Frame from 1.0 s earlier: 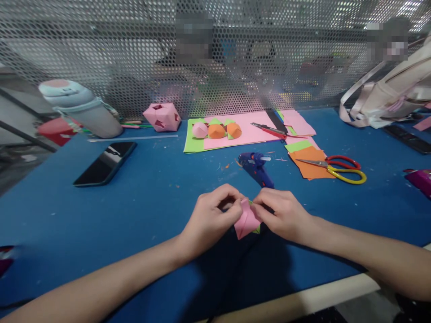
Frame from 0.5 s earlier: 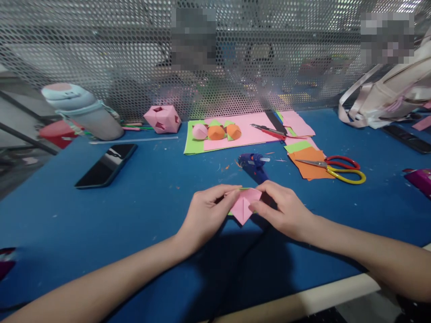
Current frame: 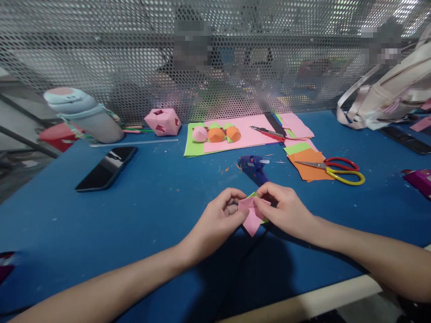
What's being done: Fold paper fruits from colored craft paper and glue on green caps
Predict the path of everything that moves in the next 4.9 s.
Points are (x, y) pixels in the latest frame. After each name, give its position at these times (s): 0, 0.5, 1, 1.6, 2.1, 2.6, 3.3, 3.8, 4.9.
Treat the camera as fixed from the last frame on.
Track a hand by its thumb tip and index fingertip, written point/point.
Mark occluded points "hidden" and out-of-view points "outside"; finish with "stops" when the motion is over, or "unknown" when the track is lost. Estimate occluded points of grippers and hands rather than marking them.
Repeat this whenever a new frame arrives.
pink and green folded paper: (253, 214) (237, 199) (232, 195) (227, 193) (228, 194) (227, 195) (226, 188) (232, 197) (250, 226)
blue hot glue gun: (253, 167) (255, 168) (263, 167) (255, 191) (255, 195) (255, 196) (264, 184) (266, 170) (265, 172)
left hand: (251, 208)/(248, 201) (238, 190)/(237, 192) (231, 188)/(230, 190) (226, 185)/(226, 189) (227, 186)/(226, 191) (227, 185)/(226, 190) (223, 183)/(222, 185) (230, 187)/(229, 191) (252, 209)/(251, 213)
right hand: (257, 201)/(258, 205) (270, 178)/(269, 167) (260, 178)/(256, 176) (256, 200)/(257, 196) (259, 204)/(258, 199) (259, 204)/(260, 200) (258, 194)/(259, 192) (262, 179)/(269, 174) (256, 209)/(254, 213)

